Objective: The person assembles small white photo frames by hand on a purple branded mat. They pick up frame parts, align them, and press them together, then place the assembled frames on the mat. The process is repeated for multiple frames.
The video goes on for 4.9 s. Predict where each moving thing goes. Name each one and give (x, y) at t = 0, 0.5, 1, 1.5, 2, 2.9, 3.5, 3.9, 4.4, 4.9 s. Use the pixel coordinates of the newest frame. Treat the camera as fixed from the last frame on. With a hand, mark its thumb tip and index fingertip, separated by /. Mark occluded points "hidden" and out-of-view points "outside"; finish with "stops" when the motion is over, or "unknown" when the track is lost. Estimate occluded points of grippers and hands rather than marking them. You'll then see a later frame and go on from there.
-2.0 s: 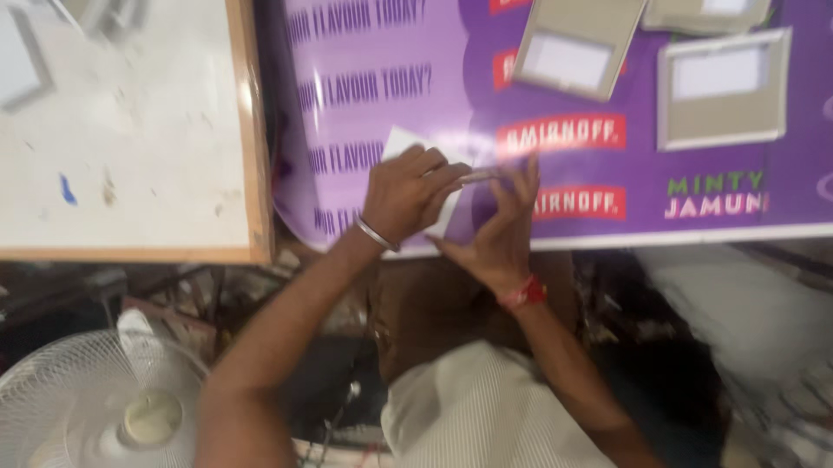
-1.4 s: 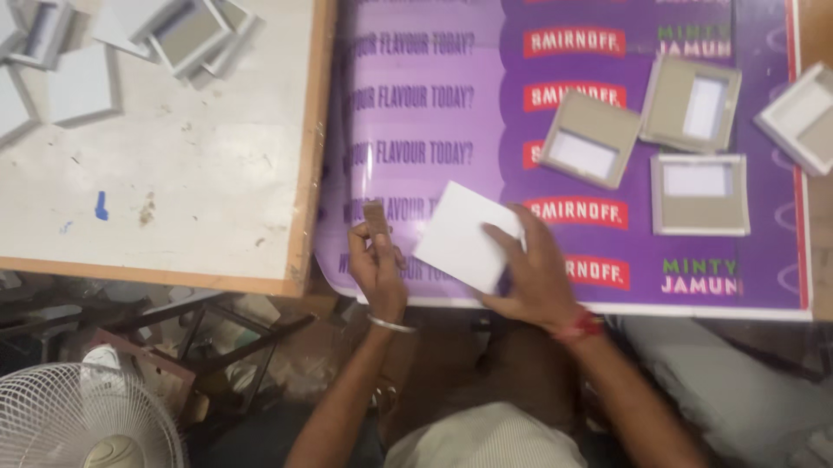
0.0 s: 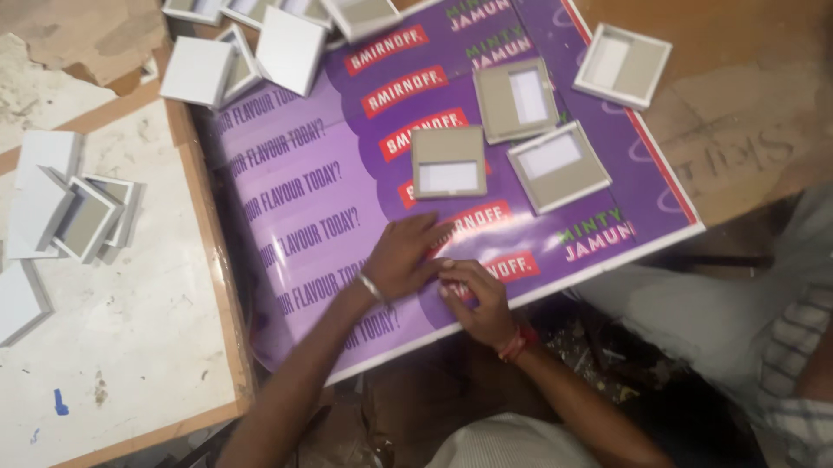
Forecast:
white-edged cardboard frame: (449, 162) (413, 229) (418, 296) (420, 302) (419, 305) (420, 293) (419, 299) (405, 300) (410, 288) (412, 285)
left hand: (447, 259)/(447, 221) (389, 302)/(352, 270) (383, 314)/(365, 265) (433, 339)/(388, 250) (457, 347)/(377, 287) (387, 300)/(361, 252) (425, 308)/(364, 282) (401, 334)/(336, 315) (384, 302)/(360, 250) (406, 313)/(352, 262)
right hand: (446, 289)/(446, 276) (409, 280)/(417, 240) (466, 305)/(441, 310) (445, 355)/(401, 252) (448, 339)/(408, 274) (448, 331)/(429, 316) (451, 324)/(412, 275) (413, 345)/(409, 278) (452, 322)/(383, 249) (444, 331)/(395, 256)

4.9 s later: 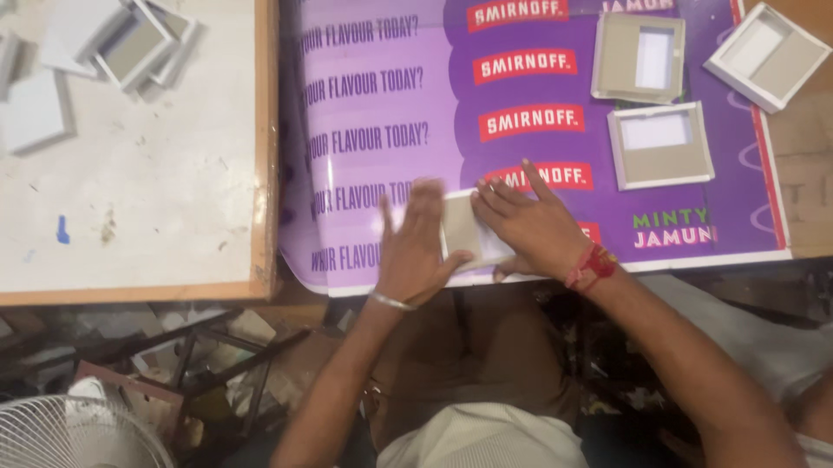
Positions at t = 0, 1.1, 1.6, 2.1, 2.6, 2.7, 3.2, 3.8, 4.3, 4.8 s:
white-edged cardboard frame: (479, 227) (462, 236) (468, 237) (473, 243) (476, 245) (475, 244) (478, 242) (478, 239) (481, 256) (478, 245)
left hand: (472, 250)/(432, 184) (448, 239)/(424, 191) (410, 217)/(383, 181) (430, 216)/(403, 159) (433, 215)/(412, 147) (432, 214)/(411, 148) (438, 211)/(410, 138) (423, 213)/(405, 158) (440, 252)/(431, 211) (452, 258)/(421, 211)
right hand: (502, 280)/(474, 192) (475, 283)/(465, 202) (483, 285)/(475, 206) (444, 213)/(446, 205) (445, 211)/(447, 208) (448, 213)/(447, 210) (441, 206)/(446, 204) (453, 214)/(442, 210) (455, 231)/(454, 230) (492, 216)/(483, 208)

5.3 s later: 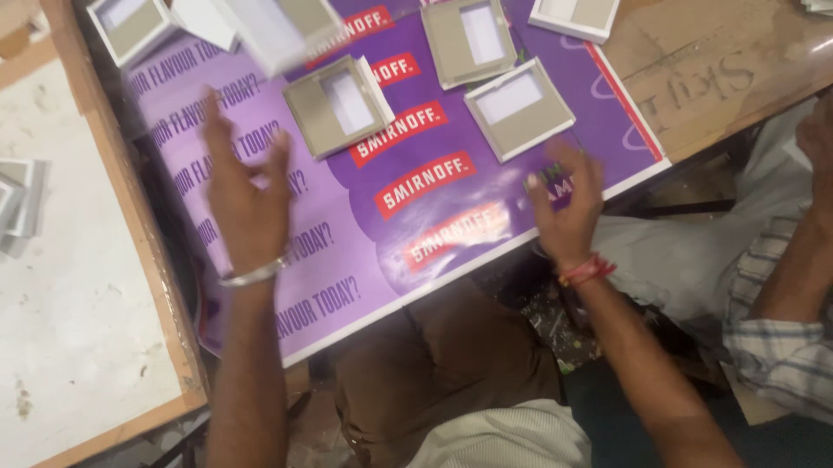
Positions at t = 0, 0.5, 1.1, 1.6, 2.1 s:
white-edged cardboard frame: (521, 109) (455, 151) (385, 260) (389, 280) (378, 289)
left hand: (297, 150)/(226, 104) (409, 269)/(357, 228) (407, 299)/(323, 234) (434, 336)/(374, 241) (409, 331)/(335, 269)
right hand: (530, 174)/(552, 146) (445, 255)/(492, 182) (405, 297)/(389, 267) (415, 310)/(372, 229) (409, 319)/(372, 245)

